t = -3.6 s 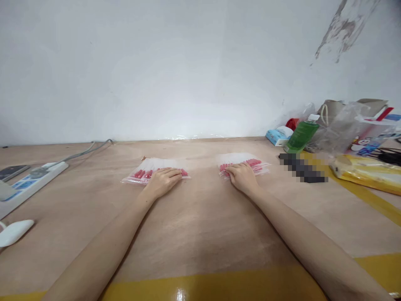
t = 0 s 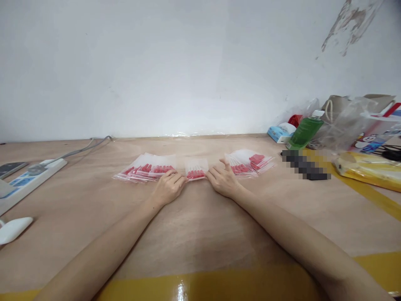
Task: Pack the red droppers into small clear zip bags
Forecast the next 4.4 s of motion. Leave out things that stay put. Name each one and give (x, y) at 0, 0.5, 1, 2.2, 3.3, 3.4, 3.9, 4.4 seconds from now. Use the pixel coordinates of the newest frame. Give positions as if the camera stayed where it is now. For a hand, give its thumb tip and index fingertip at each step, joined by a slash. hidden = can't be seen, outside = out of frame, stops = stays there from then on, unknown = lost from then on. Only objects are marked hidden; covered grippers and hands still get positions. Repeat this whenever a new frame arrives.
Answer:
clear zip bag of red droppers: (197, 169) (198, 169) (180, 166) stops
clear zip bag of red droppers: (239, 165) (239, 164) (222, 165) (209, 168) (210, 169) (210, 170) (208, 169) (205, 168)
left hand: (189, 180)/(187, 183) (188, 180)/(190, 179) (168, 176)/(170, 177) (202, 178)/(205, 174) (201, 177)/(203, 180) (202, 177)/(202, 181) (199, 176)/(202, 179) (203, 177)/(205, 176)
right hand: (208, 175)/(208, 178) (213, 181)/(219, 169) (209, 180)/(212, 170) (223, 178)/(216, 178) (222, 176)/(219, 175) (216, 178)/(211, 178) (207, 175)/(205, 178) (208, 174)/(205, 175)

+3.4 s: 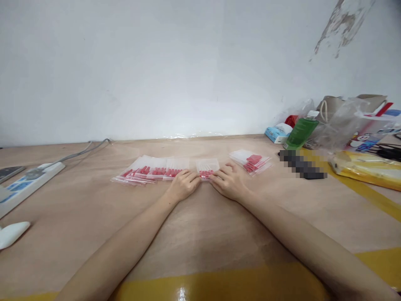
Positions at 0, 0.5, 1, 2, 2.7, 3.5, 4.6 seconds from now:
right hand: (214, 179)/(209, 179) (205, 176)/(203, 179) (206, 175)/(203, 176) (207, 174)/(203, 175) (210, 178)/(208, 181) (202, 180)/(203, 180) (206, 179)/(202, 176)

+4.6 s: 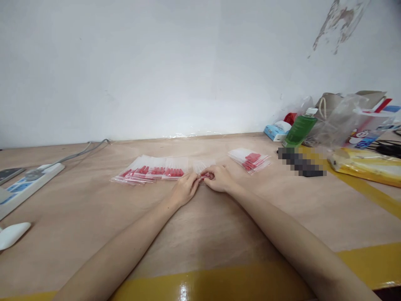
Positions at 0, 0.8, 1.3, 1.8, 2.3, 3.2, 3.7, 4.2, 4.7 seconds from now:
clear zip bag of red droppers: (204, 171) (203, 171) (202, 170) (202, 170) (201, 169) (201, 168) (202, 168) (201, 167) (196, 168)
left hand: (199, 180)/(201, 181) (198, 180)/(201, 179) (198, 181)/(202, 180) (194, 178)/(199, 176) (198, 179)/(203, 174) (201, 180)/(206, 176) (200, 180)/(202, 183) (196, 177)/(198, 178) (188, 176)/(188, 179)
right hand: (205, 178)/(201, 175) (204, 178)/(205, 175) (211, 176)/(207, 170) (212, 173)/(207, 175) (205, 173)/(203, 173) (211, 170)/(213, 175) (213, 172)/(214, 174) (219, 173)/(216, 175) (226, 172)/(227, 176)

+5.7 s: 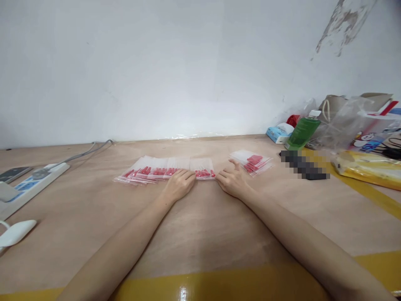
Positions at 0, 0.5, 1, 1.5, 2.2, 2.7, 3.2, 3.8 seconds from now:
clear zip bag of red droppers: (203, 169) (201, 170) (204, 170) (206, 168) (179, 167) (177, 167) stops
clear zip bag of red droppers: (251, 159) (251, 159) (251, 159) (251, 159) (250, 160) (228, 165) (210, 175) (208, 169)
left hand: (196, 178)/(198, 178) (207, 180)/(208, 182) (202, 178)/(205, 177) (195, 175)/(199, 176) (179, 175)/(177, 168) (192, 181)/(192, 170) (203, 187)/(202, 186) (200, 181)/(203, 181)
right hand: (219, 174)/(220, 180) (214, 177)/(214, 182) (219, 175)/(220, 180) (222, 175)/(222, 179) (250, 164)/(249, 164) (231, 166)/(230, 167) (212, 189)/(210, 175) (224, 178)/(222, 179)

